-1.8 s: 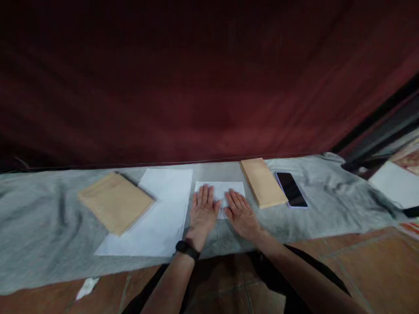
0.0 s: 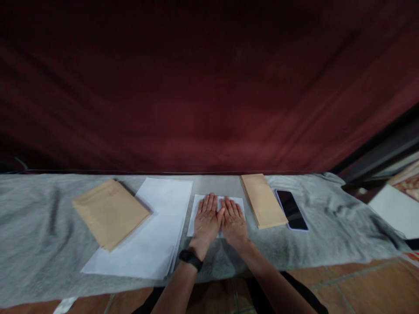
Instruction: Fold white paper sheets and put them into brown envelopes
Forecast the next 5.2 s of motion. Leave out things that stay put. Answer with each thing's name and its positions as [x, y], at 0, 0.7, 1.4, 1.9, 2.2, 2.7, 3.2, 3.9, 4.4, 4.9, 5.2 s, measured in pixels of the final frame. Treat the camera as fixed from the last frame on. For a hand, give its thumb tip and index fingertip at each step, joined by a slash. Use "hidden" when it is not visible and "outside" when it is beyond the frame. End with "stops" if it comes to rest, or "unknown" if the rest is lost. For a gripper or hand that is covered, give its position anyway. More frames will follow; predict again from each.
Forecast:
left hand: [220, 211]/[217, 198] [206, 212]/[201, 199] [217, 221]/[214, 205] [218, 225]/[210, 206] [218, 225]/[210, 206] [216, 225]/[211, 207] [207, 220]/[201, 205] [218, 216]/[219, 201] [210, 212]/[207, 199] [205, 218]/[198, 204] [213, 226]/[210, 207]
right hand: [224, 215]/[222, 201] [230, 217]/[233, 202] [223, 225]/[222, 210] [232, 227]/[234, 211] [233, 226]/[233, 209] [222, 233]/[220, 216] [229, 229]/[234, 211] [227, 217]/[227, 204] [224, 215]/[228, 201] [228, 216]/[237, 203] [226, 223]/[229, 207]

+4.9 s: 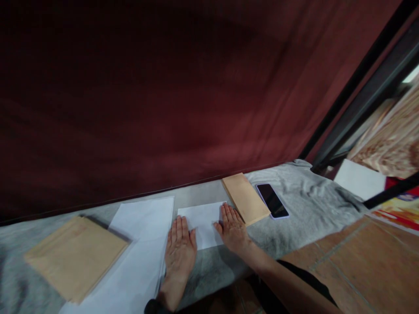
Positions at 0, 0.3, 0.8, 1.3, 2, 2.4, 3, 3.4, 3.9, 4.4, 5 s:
folded white paper sheet: [204, 226] [203, 225] [203, 224] [203, 225] [203, 226] [203, 228] [201, 224] [204, 223] [206, 226] [210, 233] [209, 234]
left hand: [192, 232]/[183, 219] [201, 238]/[195, 219] [202, 242]/[198, 224] [209, 248]/[206, 228] [209, 250]/[210, 234] [206, 251]/[210, 235] [199, 251]/[209, 234] [189, 248]/[204, 230] [179, 248]/[201, 227] [180, 254]/[207, 235] [206, 230]/[204, 214]
right hand: [216, 223]/[222, 207] [214, 231]/[214, 213] [218, 226]/[219, 210] [219, 216]/[216, 204] [217, 210]/[215, 203] [216, 210]/[218, 208] [218, 210]/[219, 210] [221, 203]/[218, 203] [226, 225]/[221, 215] [230, 227]/[227, 230] [211, 227]/[205, 214]

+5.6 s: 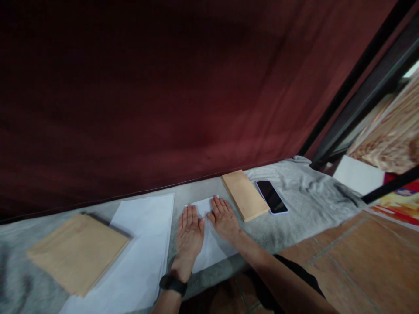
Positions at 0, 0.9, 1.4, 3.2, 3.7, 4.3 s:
left hand: [201, 220]/[194, 208] [219, 247]/[213, 225] [220, 263]/[214, 234] [190, 233]/[189, 220] [185, 232]/[178, 214] [210, 237]/[201, 219]
right hand: [209, 214]/[212, 201] [214, 220]/[212, 206] [221, 216]/[220, 202] [206, 239]/[199, 224] [207, 239]/[202, 224] [212, 234]/[205, 220]

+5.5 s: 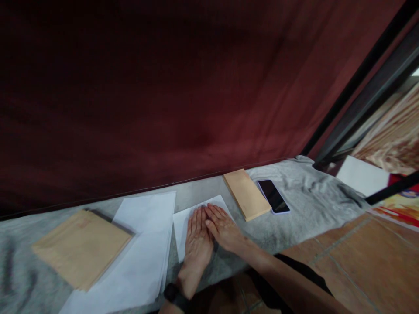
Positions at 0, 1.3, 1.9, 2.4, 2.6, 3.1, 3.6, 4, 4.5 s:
left hand: [205, 230]/[204, 211] [195, 228]/[189, 213] [206, 242]/[204, 221] [205, 243]/[204, 224] [203, 244]/[203, 224] [202, 246]/[200, 225] unknown
right hand: [208, 223]/[205, 209] [213, 215]/[214, 201] [213, 232]/[208, 217] [220, 230]/[215, 215] [223, 228]/[219, 213] [226, 227]/[225, 210] [231, 222]/[228, 210] [214, 236]/[207, 220] [218, 231]/[216, 214]

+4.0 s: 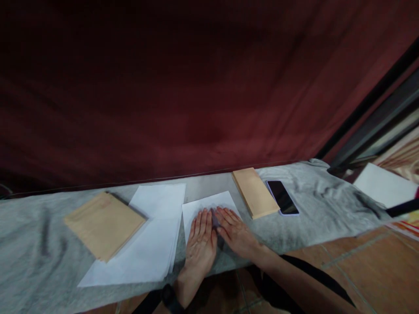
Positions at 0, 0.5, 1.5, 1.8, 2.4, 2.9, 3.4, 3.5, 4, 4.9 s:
left hand: [210, 232]/[210, 213] [208, 230]/[206, 213] [216, 244]/[218, 223] [217, 244]/[218, 224] [215, 241]/[216, 223] [213, 241]/[212, 223] [213, 245]/[205, 227] [212, 249]/[202, 231] [210, 244]/[205, 224] [207, 218]/[206, 204]
right hand: [220, 229]/[215, 213] [224, 225]/[223, 208] [226, 230]/[221, 214] [221, 237]/[216, 220] [221, 234]/[217, 219] [223, 234]/[222, 218] [229, 236]/[231, 217] [232, 237]/[234, 219] [221, 233]/[218, 217] [212, 212]/[209, 201]

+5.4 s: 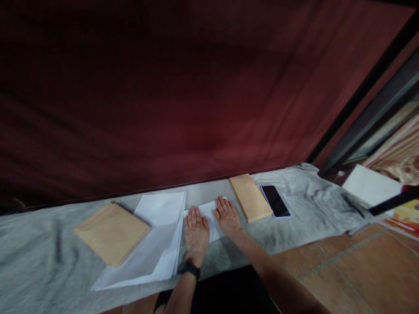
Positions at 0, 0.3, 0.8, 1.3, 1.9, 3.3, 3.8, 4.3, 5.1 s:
folded white paper sheet: [209, 222] [210, 221] [209, 222] [209, 223] [210, 221] [210, 222] [210, 221] [207, 219] [210, 239]
left hand: [202, 221]/[197, 209] [200, 221]/[194, 209] [212, 254]/[208, 235] [209, 256]/[207, 237] [216, 233]/[212, 220] [210, 253]/[207, 234] [206, 260]/[197, 241] [207, 259]/[197, 240] [188, 274]/[186, 253]
right hand: [215, 212]/[216, 200] [222, 212]/[224, 199] [224, 251]/[222, 234] [232, 246]/[231, 230] [232, 246]/[230, 231] [221, 244]/[221, 227] [234, 230]/[233, 220] [232, 220]/[232, 225] [232, 251]/[226, 250]

